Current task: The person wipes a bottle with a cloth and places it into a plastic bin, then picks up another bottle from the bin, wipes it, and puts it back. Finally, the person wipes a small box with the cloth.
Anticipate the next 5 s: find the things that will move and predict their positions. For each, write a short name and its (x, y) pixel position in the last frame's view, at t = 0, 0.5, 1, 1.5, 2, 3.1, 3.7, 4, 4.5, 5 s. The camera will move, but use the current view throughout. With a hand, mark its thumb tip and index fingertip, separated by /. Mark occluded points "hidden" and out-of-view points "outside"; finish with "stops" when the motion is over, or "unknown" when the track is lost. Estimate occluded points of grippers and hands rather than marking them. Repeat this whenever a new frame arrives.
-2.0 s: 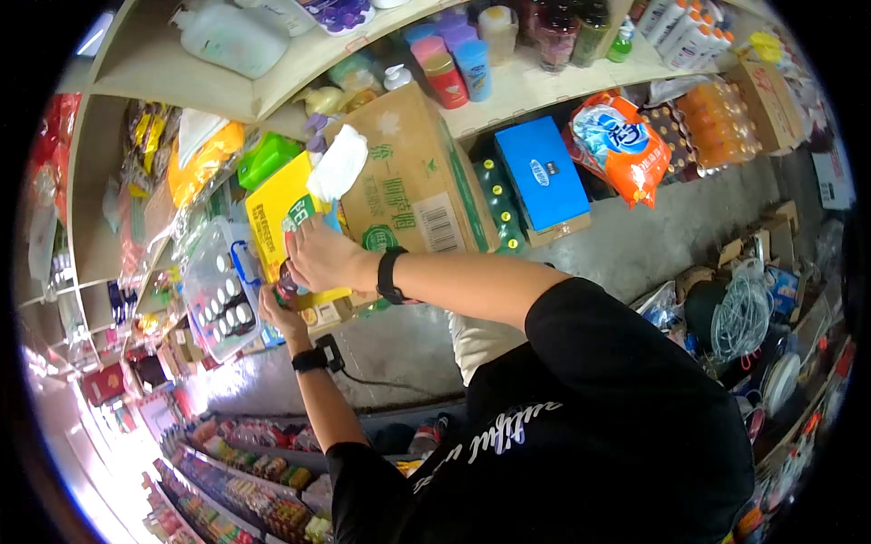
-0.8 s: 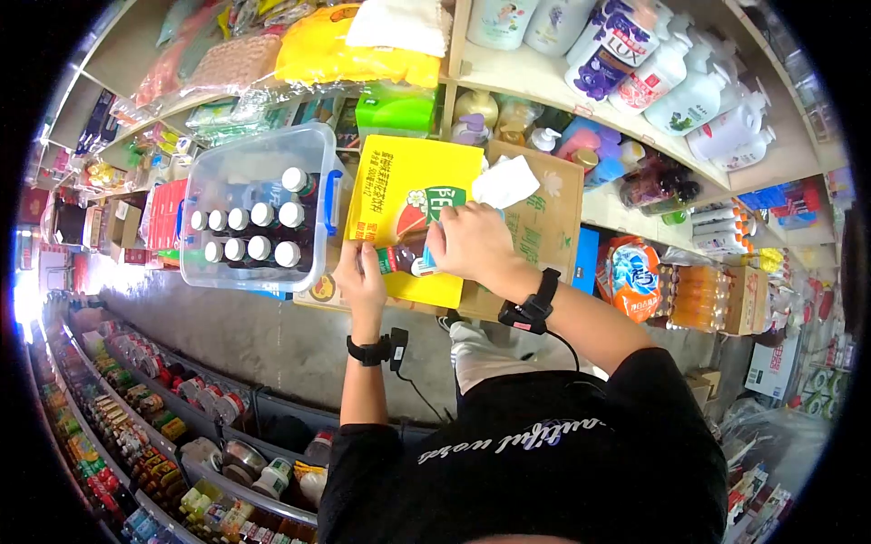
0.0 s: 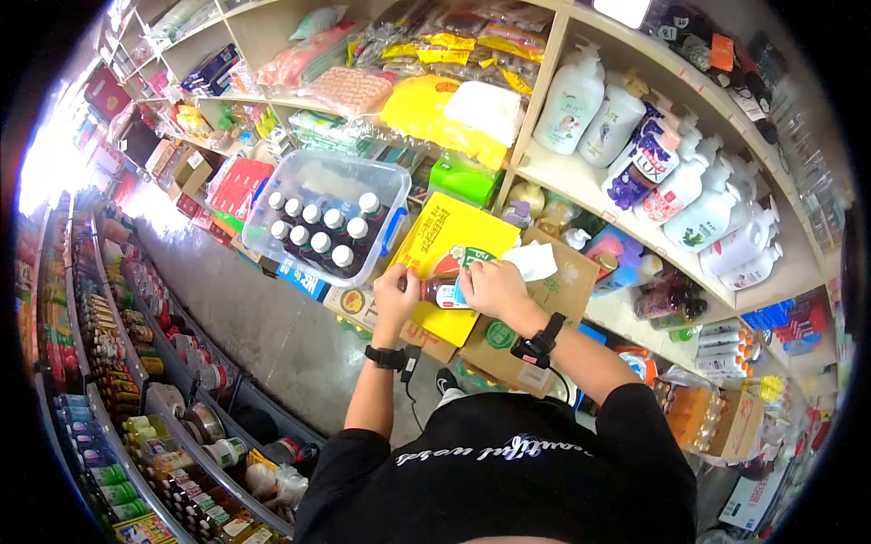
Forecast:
dark drink bottle with white label: (450, 292) (449, 284) (442, 284) (439, 287) (446, 290) (457, 286) (481, 281) (480, 279) (449, 279) (453, 279)
blue cleaning cloth: (464, 288) (465, 288) (450, 292) (447, 289) (469, 297) (476, 281) (473, 266) (438, 283) (461, 277) (464, 279)
right hand: (466, 271)/(480, 280) (466, 275)/(479, 277) (448, 282)/(462, 277) (450, 274)/(463, 276) (470, 283)/(481, 282) (482, 263)/(488, 269) (423, 280)/(435, 276) (432, 283)/(442, 273) (463, 257)/(473, 262) (466, 266)/(475, 267)

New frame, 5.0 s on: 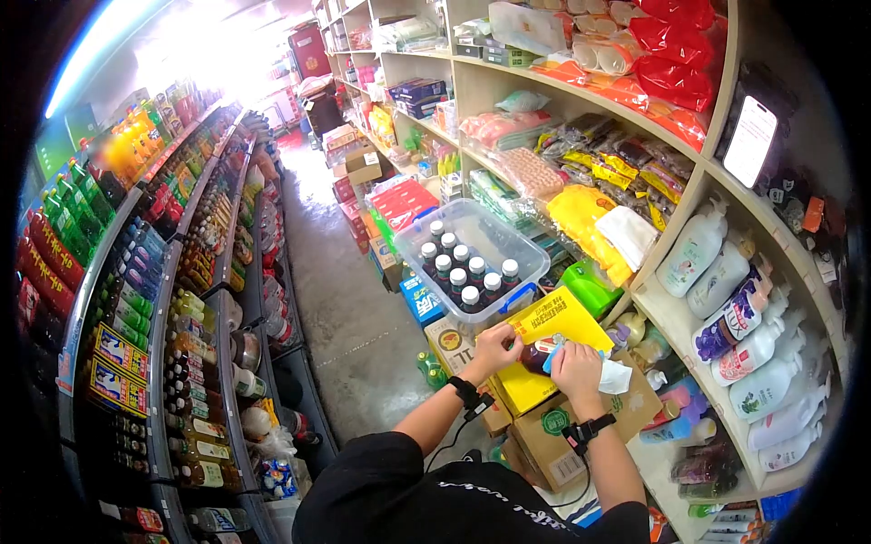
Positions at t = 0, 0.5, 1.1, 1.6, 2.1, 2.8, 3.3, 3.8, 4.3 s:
dark drink bottle with white label: (546, 355) (546, 358) (530, 358) (544, 360) (549, 361) (564, 363) (546, 358) (553, 351) (552, 351)
blue cleaning cloth: (554, 358) (554, 362) (539, 359) (557, 361) (567, 361) (573, 351) stops
left hand: (519, 336)/(511, 339) (520, 330)/(507, 342) (512, 332)/(504, 339) (525, 349)/(519, 347) (527, 333)/(519, 338) (523, 329)/(514, 335) (521, 331)/(511, 339) (525, 346)/(523, 334) (524, 354)/(522, 339)
right hand: (562, 348)/(567, 353) (559, 353)/(567, 352) (544, 348)/(554, 349) (565, 349)/(571, 356) (576, 350)/(579, 354) (530, 343)/(541, 345) (575, 352)/(582, 353) (581, 337)/(582, 346) (579, 346)/(583, 349)

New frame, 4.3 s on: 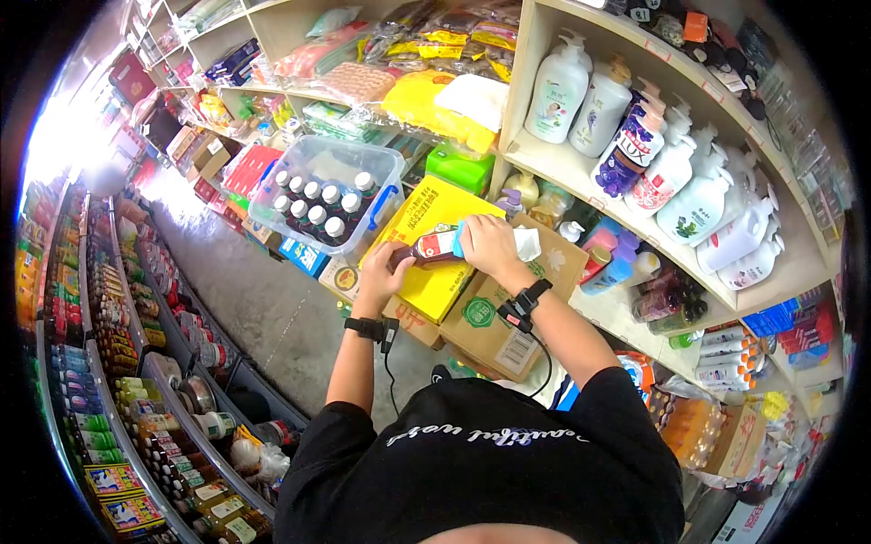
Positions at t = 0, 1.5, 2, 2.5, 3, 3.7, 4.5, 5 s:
dark drink bottle with white label: (440, 245) (437, 247) (437, 247) (422, 249) (453, 242) (430, 248) (437, 267) (455, 272)
blue cleaning cloth: (460, 239) (458, 234) (457, 231) (474, 225) (445, 225) (444, 234) (499, 242) (466, 255)
left hand: (411, 260)/(403, 246) (402, 240)/(396, 250) (395, 243)/(393, 254) (394, 235)/(386, 247) (392, 235)/(393, 246) (390, 233)/(385, 251) (454, 252)/(417, 249) (454, 288)/(462, 258)
right hand: (464, 228)/(470, 230) (462, 219)/(470, 225) (464, 217)/(470, 226) (433, 237)/(443, 233) (407, 247)/(419, 242) (451, 218)/(460, 223) (509, 203)/(505, 219) (464, 232)/(474, 238)

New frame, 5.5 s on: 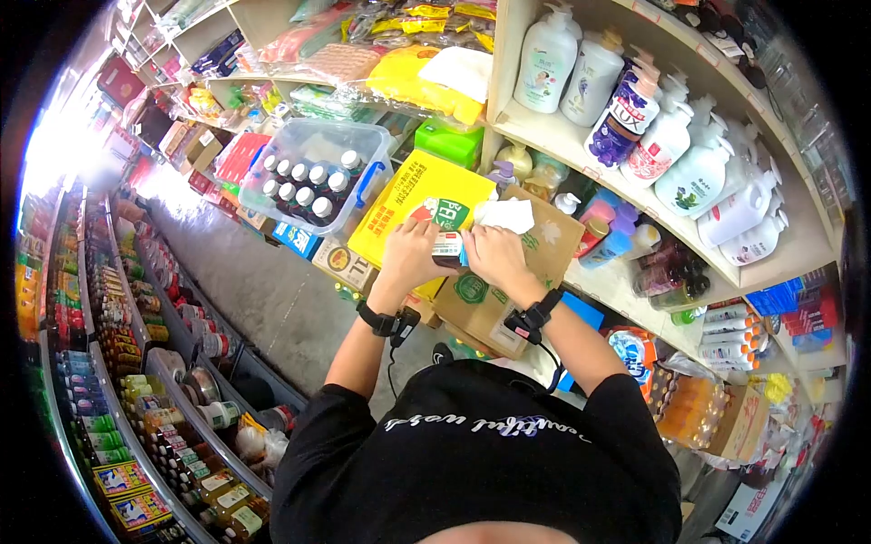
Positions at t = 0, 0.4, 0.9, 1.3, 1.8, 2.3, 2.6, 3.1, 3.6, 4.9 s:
blue cleaning cloth: (465, 254) (476, 265) (488, 273) (465, 262) (490, 268) (467, 258) (464, 262) (479, 270) (461, 259) (470, 275)
right hand: (465, 233)/(476, 243) (468, 235)/(478, 249) (478, 233)/(488, 244) (468, 240)/(479, 252) (474, 242)/(479, 244) (452, 258)/(476, 256) (453, 259)/(474, 256) (458, 242)/(474, 255) (456, 250)/(473, 256) (452, 233)/(474, 258)

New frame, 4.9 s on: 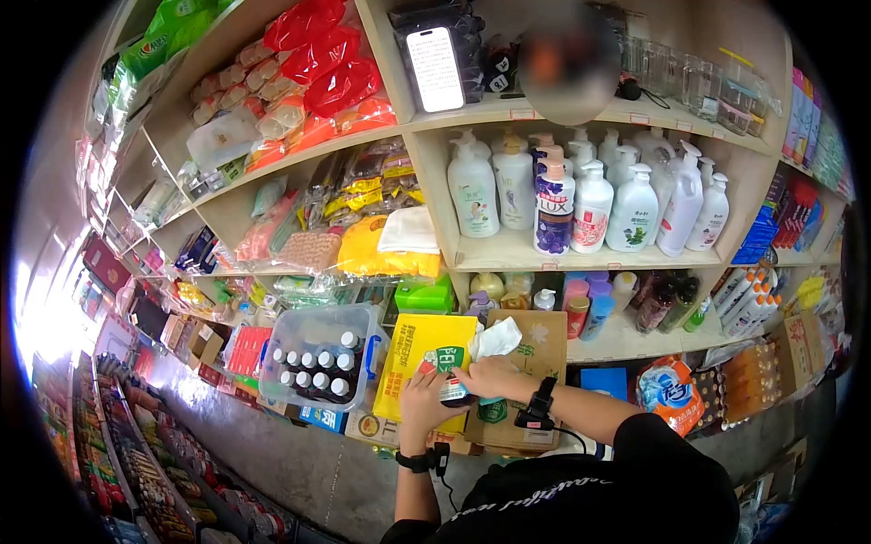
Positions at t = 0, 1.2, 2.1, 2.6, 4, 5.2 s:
blue cleaning cloth: (485, 400) hidden (494, 400) (485, 398) (483, 394) (506, 388)
right hand: (455, 373)/(482, 384) (454, 384)/(479, 388) (458, 373)/(470, 382) (472, 377)/(495, 386) (470, 383)/(489, 377) (490, 351)/(491, 356)

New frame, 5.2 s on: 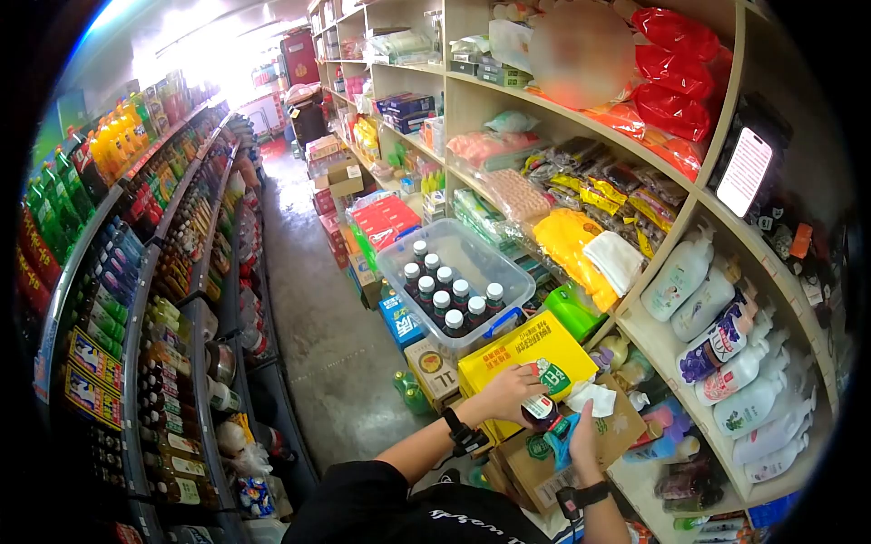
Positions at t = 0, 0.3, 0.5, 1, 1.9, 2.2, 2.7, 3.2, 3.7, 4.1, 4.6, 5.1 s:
blue cleaning cloth: (562, 439) (556, 436) (552, 433) (559, 438) (582, 427) (567, 426) (549, 419) (551, 417) (547, 417) (544, 414) (544, 411) (547, 423)
right hand: (584, 404)/(575, 406) (542, 404)/(557, 417) (546, 392)/(555, 409) (566, 388)/(558, 388) (611, 392)/(586, 393) (559, 425)/(571, 400) (555, 424)/(558, 414) (549, 428)/(555, 422) (552, 429)/(557, 424) (542, 428)/(550, 422) (545, 424)/(551, 417) (541, 431)/(550, 429)

